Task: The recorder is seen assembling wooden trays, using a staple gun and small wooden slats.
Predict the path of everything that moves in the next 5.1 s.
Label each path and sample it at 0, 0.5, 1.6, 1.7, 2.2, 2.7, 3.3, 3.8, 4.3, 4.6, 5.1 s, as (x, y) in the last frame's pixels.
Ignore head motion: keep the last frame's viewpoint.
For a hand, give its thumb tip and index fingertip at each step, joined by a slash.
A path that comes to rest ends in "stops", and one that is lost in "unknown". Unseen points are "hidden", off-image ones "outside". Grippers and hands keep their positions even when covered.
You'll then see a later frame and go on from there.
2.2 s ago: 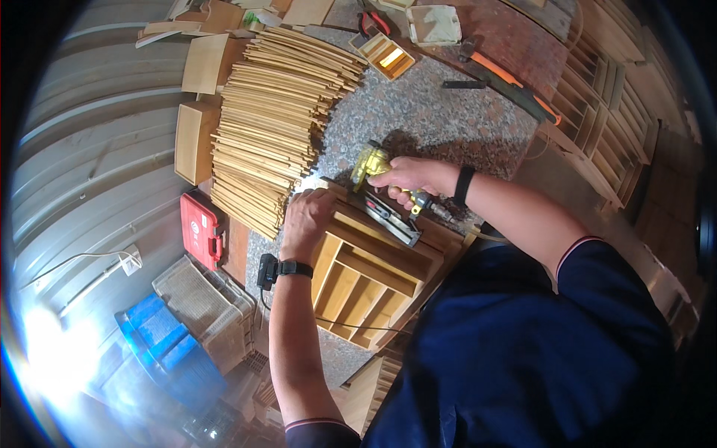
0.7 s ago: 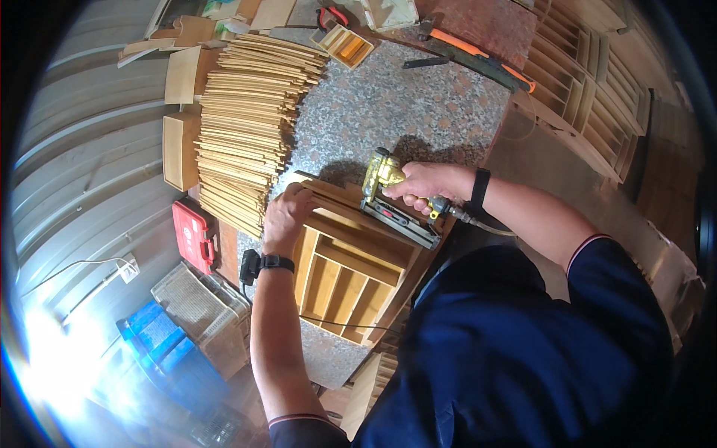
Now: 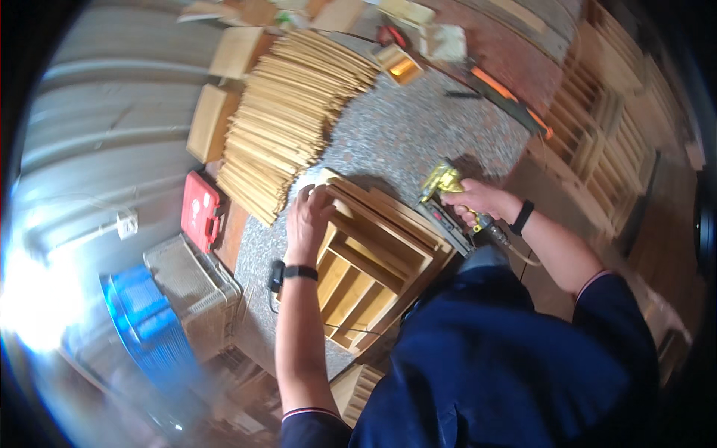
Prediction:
yellow pneumatic staple gun: (447, 202) (446, 156) stops
wooden divided tray: (364, 269) (352, 259) (377, 324) (398, 342) (460, 443) outside outside outside outside hidden hidden
left hand: (332, 208)/(324, 188) (328, 325)/(329, 325) (407, 394)/(402, 394) (433, 401)/(426, 404) outside outside outside outside outside (463, 394)/(465, 389) (426, 319)/(431, 320)
right hand: (442, 200)/(454, 205) (420, 191)/(423, 173) (397, 244)/(388, 239) (422, 273)/(411, 268) (477, 438)/(460, 432) outside outside outside (490, 363)/(488, 355) (576, 242)/(575, 234) (570, 254)/(568, 259)

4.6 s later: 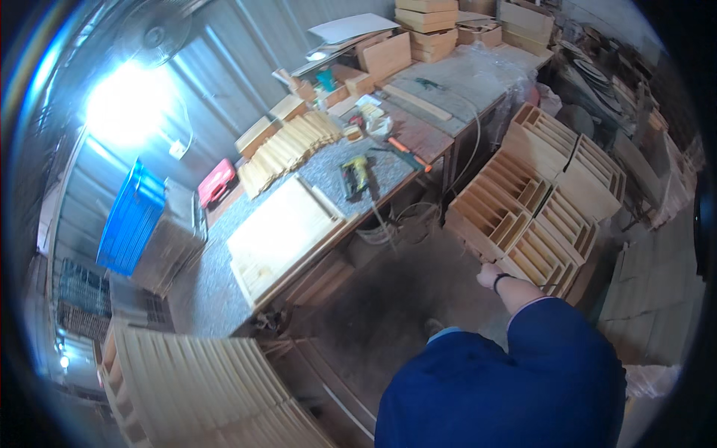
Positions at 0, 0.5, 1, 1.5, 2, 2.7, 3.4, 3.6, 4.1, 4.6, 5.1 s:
wooden divided tray: (547, 132) (547, 132) (547, 132) (547, 132) (545, 136) (530, 120) (265, 201) (255, 227) (278, 232) (278, 227) (282, 211)
left hand: (340, 425)/(345, 424) (322, 316)/(326, 319) (380, 254)/(376, 258) unknown
right hand: (480, 278)/(482, 276) (473, 287)/(474, 297) (501, 260)/(499, 262) (535, 148)/(529, 155) (539, 154)/(537, 158) (535, 156)/(532, 159) (295, 234)/(302, 249) (292, 244)/(296, 255) (309, 254)/(309, 262) (320, 234)/(320, 246) (368, 187)/(367, 187)

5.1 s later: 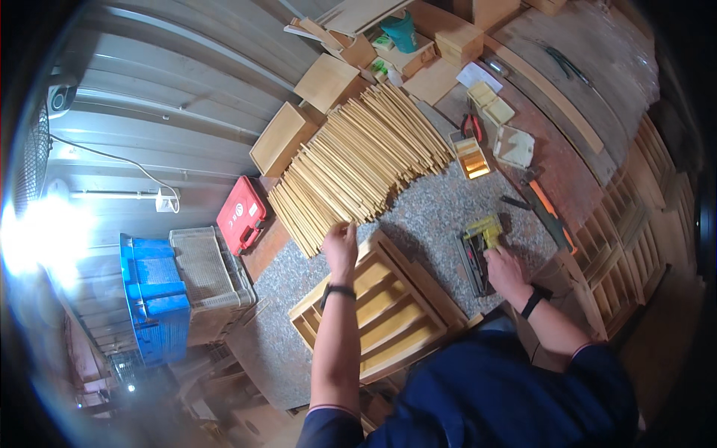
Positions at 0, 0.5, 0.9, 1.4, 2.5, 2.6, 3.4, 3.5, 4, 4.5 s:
yellow pneumatic staple gun: (482, 251) (482, 251) (482, 251) (482, 251) (482, 251) (482, 251) (476, 313) (476, 316) stops
thin wooden slat: hidden (329, 198) (363, 272) (403, 264) (408, 281) stops
left hand: (351, 226)/(345, 227) (345, 204)/(345, 215) (334, 274)/(338, 272) (386, 232)/(379, 227) (427, 317)/(428, 313) stops
right hand: (491, 260)/(489, 257) (495, 259)/(492, 255) (445, 261)/(444, 244) (424, 296)/(426, 286) (476, 275)/(484, 261) (482, 268)/(491, 254) (473, 308)/(477, 311) (472, 311)/(477, 315) stops

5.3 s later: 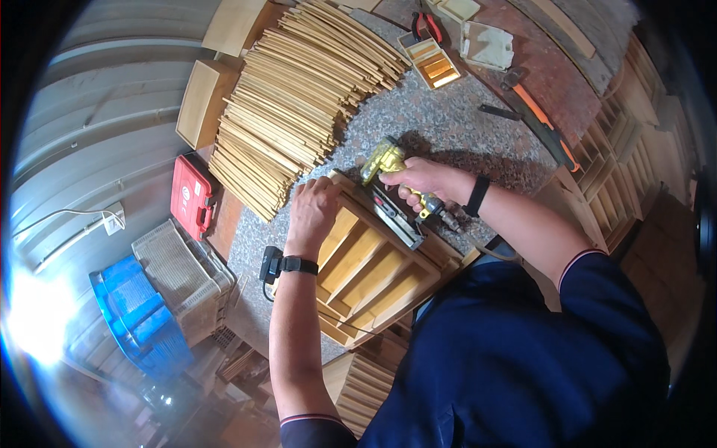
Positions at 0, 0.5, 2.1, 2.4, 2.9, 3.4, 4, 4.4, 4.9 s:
yellow pneumatic staple gun: (393, 188) (387, 186) (481, 200) stops
wooden divided tray: (361, 267) (360, 266) (296, 276) (279, 289) (351, 261) (361, 252) (357, 258) stops
left hand: (334, 201)/(342, 188) (334, 201)/(343, 188) (264, 253)/(269, 238) (195, 299)/(195, 295) (302, 305)/(302, 309) (311, 304)/(312, 310) (309, 307)/(310, 306) (287, 307)/(285, 305) (342, 167)/(310, 157)
right hand: (383, 179)/(393, 188) (373, 179)/(387, 186) (505, 194)/(511, 183) (457, 230)/(460, 222) (407, 261)/(415, 245) (362, 106)/(370, 103) (337, 79)/(341, 77) (377, 41)/(386, 40) (435, 161)/(431, 155)

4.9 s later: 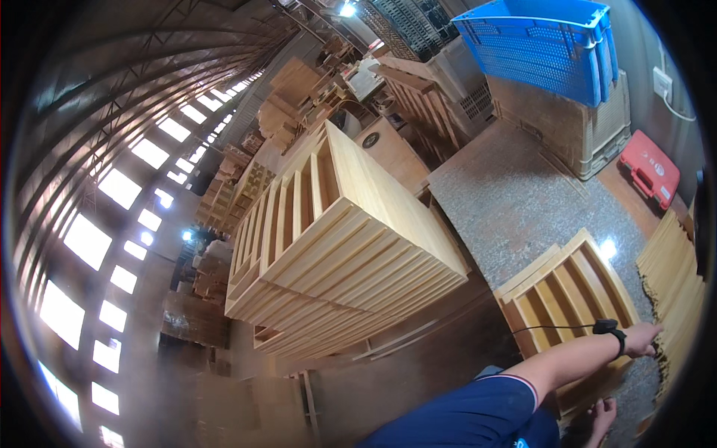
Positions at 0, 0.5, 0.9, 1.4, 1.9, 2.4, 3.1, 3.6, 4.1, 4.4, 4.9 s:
yellow pneumatic staple gun: (592, 443) (592, 443) (592, 443) (592, 443) (592, 443) (600, 435) (568, 442) (582, 439) (637, 403) (640, 398) (624, 419)
left hand: (648, 354)/(660, 329) (645, 367)/(650, 360) (643, 357)/(650, 345) (628, 351)/(632, 344) (576, 392)/(578, 391) (578, 388)/(578, 391) (579, 387)/(579, 389) (577, 390)/(581, 392) (629, 338)/(634, 339) stops
right hand: (601, 400)/(605, 397) (574, 412)/(576, 409) (571, 401)/(572, 399) (562, 405)/(563, 406) (578, 436)/(579, 442) (599, 428)/(593, 431) (562, 430)/(555, 435) (575, 425)/(568, 431) (630, 378)/(622, 386) (631, 372)/(624, 381) (608, 393)/(600, 402)

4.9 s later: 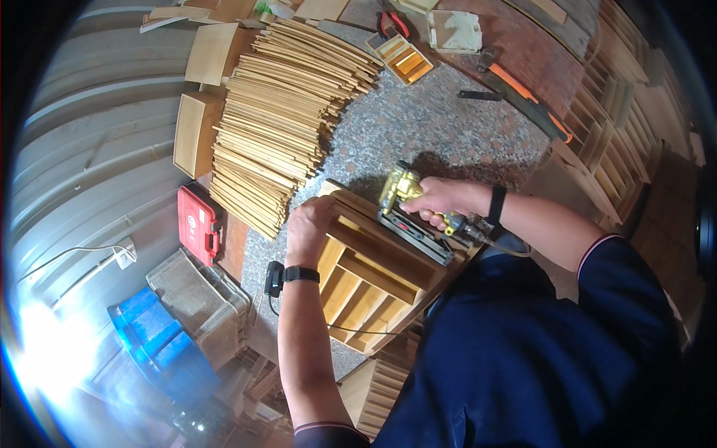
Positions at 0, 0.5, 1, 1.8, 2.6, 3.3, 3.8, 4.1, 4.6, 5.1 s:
yellow pneumatic staple gun: (410, 211) (455, 235) (458, 168) hidden hidden hidden (506, 305) stops
wooden divided tray: (364, 277) (366, 278) (363, 259) (339, 261) (455, 369) (500, 441) (455, 445) stops
left hand: (334, 210)/(334, 201) (335, 209)/(334, 202) (317, 327)/(309, 329) (338, 332)/(342, 328) (491, 405)/(486, 407) (536, 446)/(534, 444) outside outside outside (516, 410)/(512, 404)
right hand: (404, 209)/(419, 211) (449, 232)/(462, 234) (460, 172)/(466, 146) (373, 174)/(370, 165) (444, 381)/(430, 373) outside/(497, 445) outside/(489, 447) outside/(488, 447) outside/(492, 445) (524, 297)/(524, 286)

